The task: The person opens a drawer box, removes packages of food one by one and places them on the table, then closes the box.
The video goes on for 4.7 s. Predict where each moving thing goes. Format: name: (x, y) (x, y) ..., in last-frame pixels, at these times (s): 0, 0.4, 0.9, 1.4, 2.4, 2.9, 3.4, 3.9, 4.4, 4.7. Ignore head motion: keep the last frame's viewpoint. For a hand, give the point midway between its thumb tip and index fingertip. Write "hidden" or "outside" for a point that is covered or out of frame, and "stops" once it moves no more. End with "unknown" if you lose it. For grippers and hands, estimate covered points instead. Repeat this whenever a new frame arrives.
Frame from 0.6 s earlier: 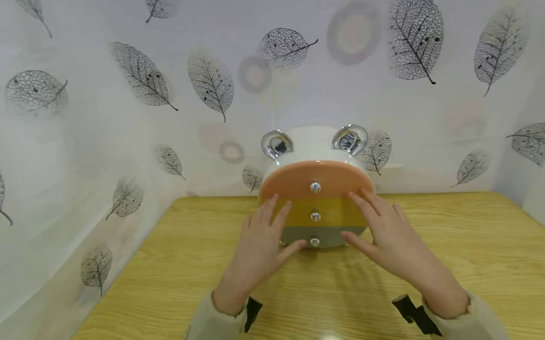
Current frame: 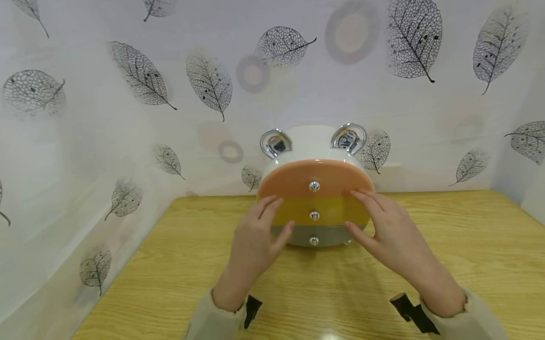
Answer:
left hand: (288, 212) (272, 192) (255, 174) (258, 178) stops
right hand: (348, 209) (350, 207) (350, 207) (347, 202) (311, 184) (307, 188) (309, 185) (310, 186) (313, 191) (314, 199)

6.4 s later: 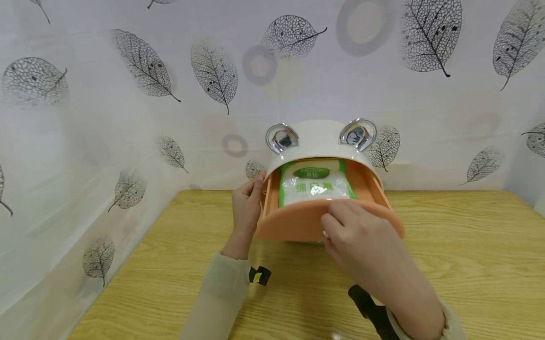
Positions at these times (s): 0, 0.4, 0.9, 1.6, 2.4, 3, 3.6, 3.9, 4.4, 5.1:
right hand: (333, 234) (330, 241) (328, 244) (325, 240) (371, 207) (357, 192) (345, 203) (342, 203) (336, 204) (333, 205)

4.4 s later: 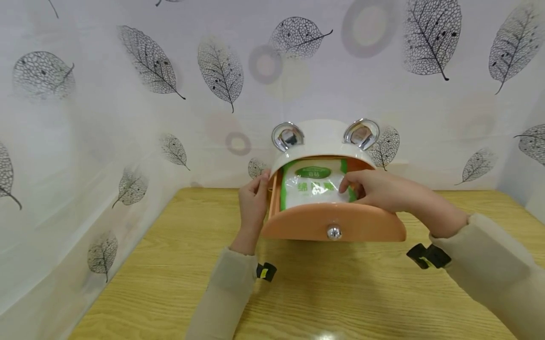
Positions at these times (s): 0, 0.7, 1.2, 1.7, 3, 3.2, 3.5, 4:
green and white sugar bag: (317, 186) (316, 186) (317, 184) (320, 181) (333, 175) (333, 176) (342, 176) (367, 173)
right hand: (341, 201) (339, 202) (339, 197) (340, 181) (355, 157) (355, 158) (366, 155) (393, 151)

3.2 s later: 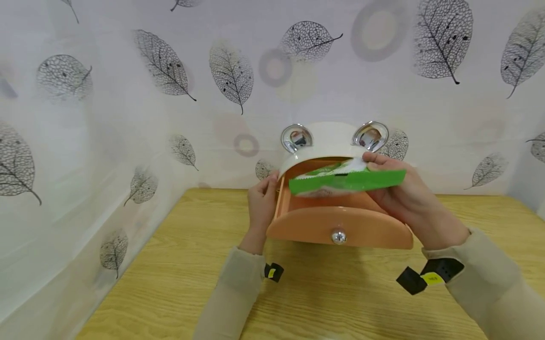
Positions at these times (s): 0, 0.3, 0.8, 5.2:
green and white sugar bag: (342, 178) (352, 177) (377, 175) hidden
right hand: (365, 160) (376, 158) (404, 153) unknown

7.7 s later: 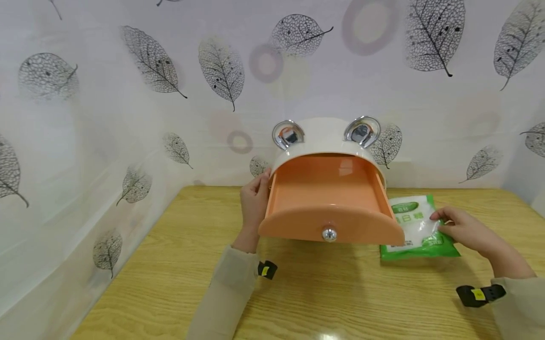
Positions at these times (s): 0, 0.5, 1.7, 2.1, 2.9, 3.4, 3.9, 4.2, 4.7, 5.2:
green and white sugar bag: (413, 227) (417, 231) (415, 231) (414, 230) (409, 226) (401, 216) stops
right hand: (434, 222) (439, 231) (412, 257) (413, 260) (411, 253) (401, 239) (396, 231) (395, 231) (397, 227) (392, 210)

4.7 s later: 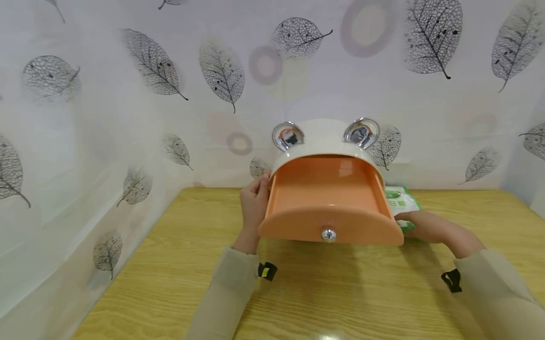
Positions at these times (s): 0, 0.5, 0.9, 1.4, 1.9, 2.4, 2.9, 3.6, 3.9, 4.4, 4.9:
orange plastic drawer with silver knob: (329, 207) (329, 207) (329, 207) (329, 207) (329, 207) (329, 207) (328, 206) (330, 195) (329, 191) (328, 184) (326, 179)
right hand: (396, 228) (392, 211) (394, 201) (395, 185) (372, 217) (326, 242) (323, 235) (322, 212) (319, 208) (318, 202) (320, 201)

